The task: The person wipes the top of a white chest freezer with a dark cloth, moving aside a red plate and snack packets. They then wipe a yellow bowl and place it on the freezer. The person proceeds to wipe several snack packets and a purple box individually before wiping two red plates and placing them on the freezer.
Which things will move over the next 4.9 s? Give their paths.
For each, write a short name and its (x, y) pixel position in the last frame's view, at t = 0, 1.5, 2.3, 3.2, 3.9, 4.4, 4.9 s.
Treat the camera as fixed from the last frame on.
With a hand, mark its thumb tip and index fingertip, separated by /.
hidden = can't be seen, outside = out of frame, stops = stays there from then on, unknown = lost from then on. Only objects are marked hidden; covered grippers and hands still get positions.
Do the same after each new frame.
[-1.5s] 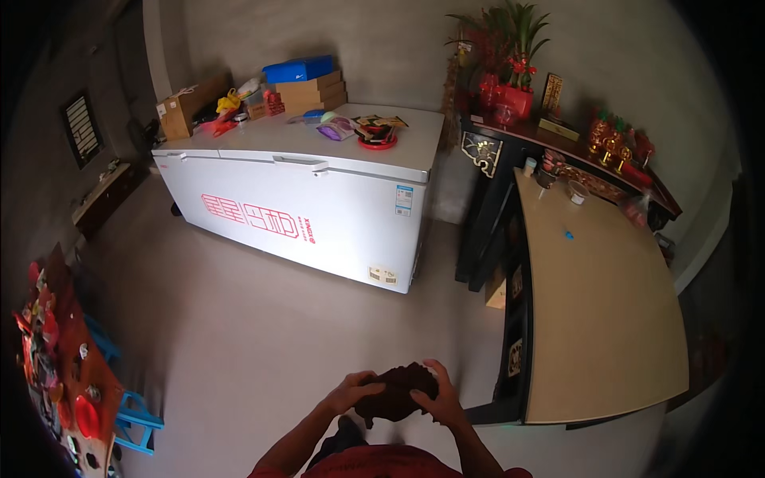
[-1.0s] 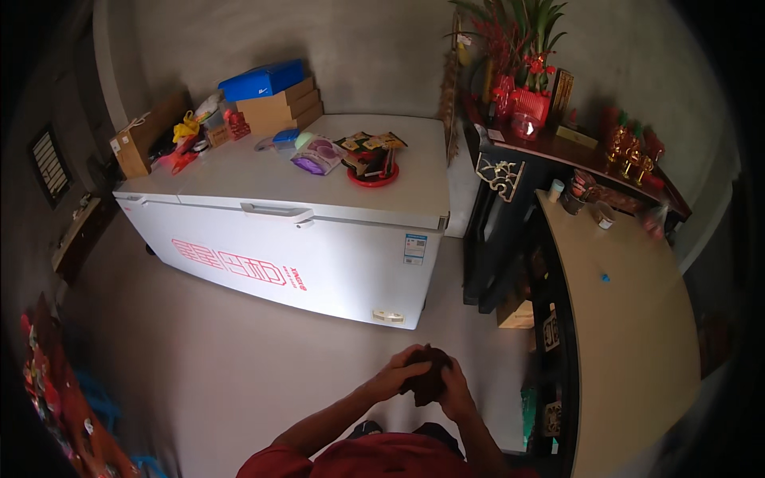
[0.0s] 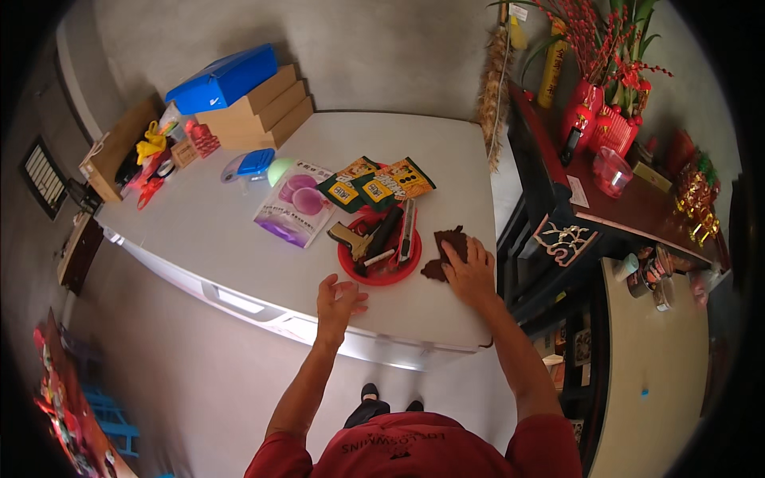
dark brown cloth: (447, 253) (462, 277) (578, 435) (554, 366) (434, 282) stops
red dish holding tools and a toy gun: (379, 246) (405, 286) (617, 366) (635, 366) stops
green and orange snack packet: (396, 183) (396, 183) (396, 183) (396, 183) (398, 184) (401, 147) (371, 174)
left hand: (354, 286)/(339, 276) (357, 293)/(359, 281) (590, 365)/(588, 353) (537, 307)/(534, 298) (393, 217)/(379, 188) (367, 169)/(370, 147) (370, 194)/(348, 170)
right hand: (446, 267)/(446, 244) (445, 303)/(448, 277) (571, 444)/(586, 429) (557, 376)/(564, 353) (433, 296)/(429, 275) (431, 299)/(428, 275) (429, 302)/(426, 277)

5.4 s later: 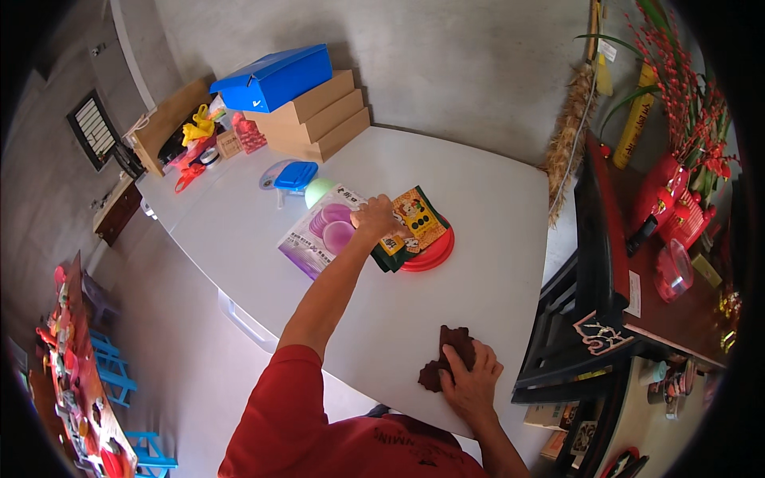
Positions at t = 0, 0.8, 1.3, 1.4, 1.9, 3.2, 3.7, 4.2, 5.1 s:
dark brown cloth: (447, 357) (443, 347) (446, 312) (427, 332) (482, 304) (377, 376) (367, 364) (483, 391) (459, 346)
green and orange snack packet: (412, 223) (340, 216) (363, 234) stops
green and orange snack packet: (390, 250) (321, 235) (322, 220) stops
stack of red plates with gold character: (424, 243) (424, 243) (422, 239) (423, 239) (434, 242) (273, 266) (254, 239) (259, 239) (250, 245)
left hand: (407, 239)/(382, 207) (335, 224)/(300, 193) (406, 242)/(391, 220) (409, 239)/(390, 218) (425, 243)/(407, 222) (246, 260)/(251, 251) (235, 236)/(236, 235) (242, 237)/(242, 240) (412, 281)/(419, 261)
right hand: (444, 372)/(448, 349) (440, 362)/(441, 337) (442, 325)/(446, 304) (425, 347)/(423, 327) (478, 315)/(481, 292) (386, 395)/(375, 369) (382, 364)/(385, 349) (521, 385)/(527, 379) (433, 364)/(437, 337)

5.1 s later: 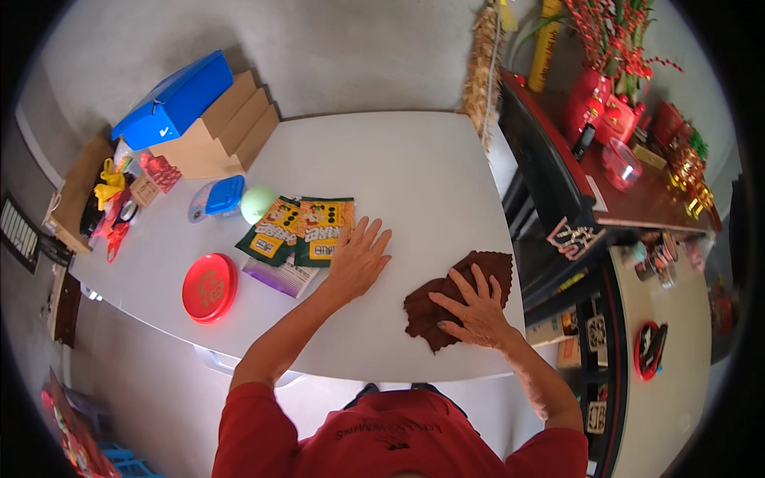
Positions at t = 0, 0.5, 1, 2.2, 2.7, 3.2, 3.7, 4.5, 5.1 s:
dark brown cloth: (458, 299) (403, 241) (414, 169) (364, 131) (368, 131) (462, 131) (356, 129) (355, 201) (472, 177)
green and orange snack packet: (323, 231) (299, 232) (281, 238) stops
green and orange snack packet: (273, 231) (265, 238) (251, 244) stops
left hand: (388, 257)/(388, 235) (346, 248)/(338, 226) (315, 252)/(299, 225) (343, 263)/(329, 239) (332, 265)/(321, 240) (335, 255)/(324, 231) (343, 265)/(329, 243) (330, 254)/(316, 235) (324, 252)/(311, 233)
right hand: (442, 326)/(434, 299) (390, 263)/(381, 243) (391, 177)/(393, 160) (342, 136)/(347, 125) (357, 136)/(358, 126) (454, 130)/(464, 124) (346, 134)/(347, 123) (351, 224)/(338, 212) (465, 188)/(467, 172)

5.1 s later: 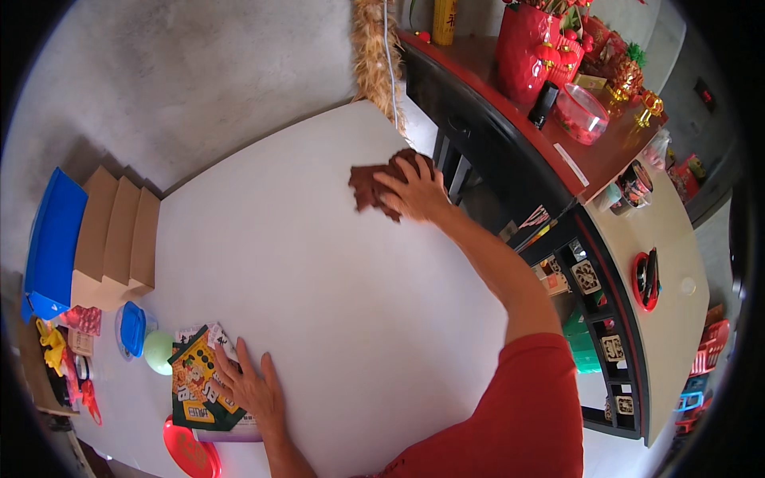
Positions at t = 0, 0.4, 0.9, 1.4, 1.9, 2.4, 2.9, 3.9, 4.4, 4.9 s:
dark brown cloth: (390, 184) (417, 233) (435, 380) (269, 240) (258, 244) (369, 397) (483, 379) (248, 455) (372, 449) (367, 430)
left hand: (262, 358)/(238, 344) (261, 349)/(233, 334) (319, 355)/(307, 338) (317, 359)/(287, 336) (317, 357)/(277, 332) (300, 348)/(289, 327) (342, 399)/(336, 391) outside (311, 475)/outside outside
right hand: (386, 202)/(381, 178) (414, 256)/(404, 230) (427, 406)/(412, 386) (264, 267)/(251, 244) (254, 269)/(238, 253) (362, 422)/(347, 409) (468, 397)/(466, 376) (263, 467)/(245, 472) (400, 448)/(375, 465) (398, 426)/(371, 438)

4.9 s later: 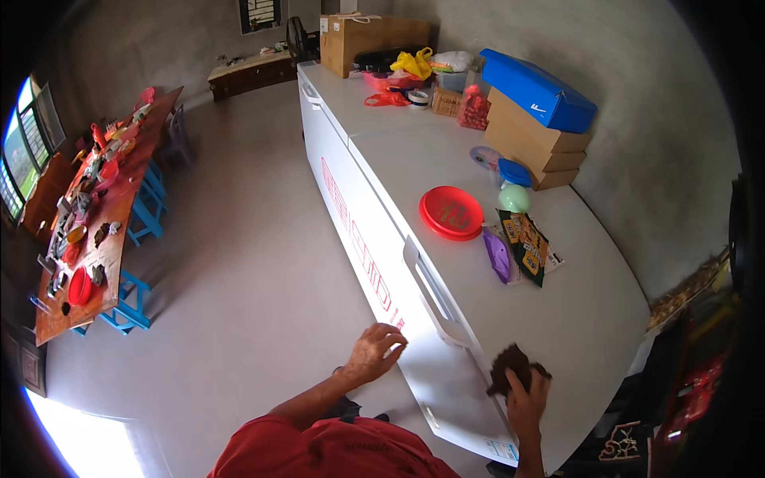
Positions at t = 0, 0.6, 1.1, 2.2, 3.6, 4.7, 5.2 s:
dark brown cloth: (515, 370) (457, 272) (414, 192) (372, 134) (193, 166) hidden hidden
left hand: (403, 347)/(405, 342) (320, 304)/(319, 300) (265, 278)/(264, 276) (243, 226)/(244, 223) (128, 207)/(129, 212) (89, 256)/(90, 257) (88, 246)/(87, 248)
right hand: (516, 393)/(511, 375) (453, 291)/(449, 271) (411, 198)/(414, 182) (371, 139)/(373, 123) (188, 163)/(192, 165) (160, 184)/(164, 186) (155, 184)/(158, 187)

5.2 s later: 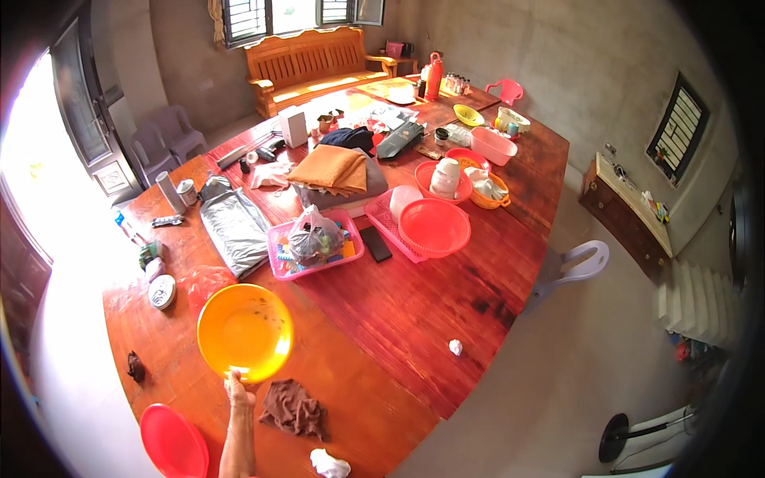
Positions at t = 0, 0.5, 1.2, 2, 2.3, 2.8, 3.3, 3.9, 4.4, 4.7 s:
yellow plastic bowl: (245, 332) outside hidden hidden hidden hidden hidden hidden hidden hidden
left hand: (238, 369)/(236, 362) outside unknown

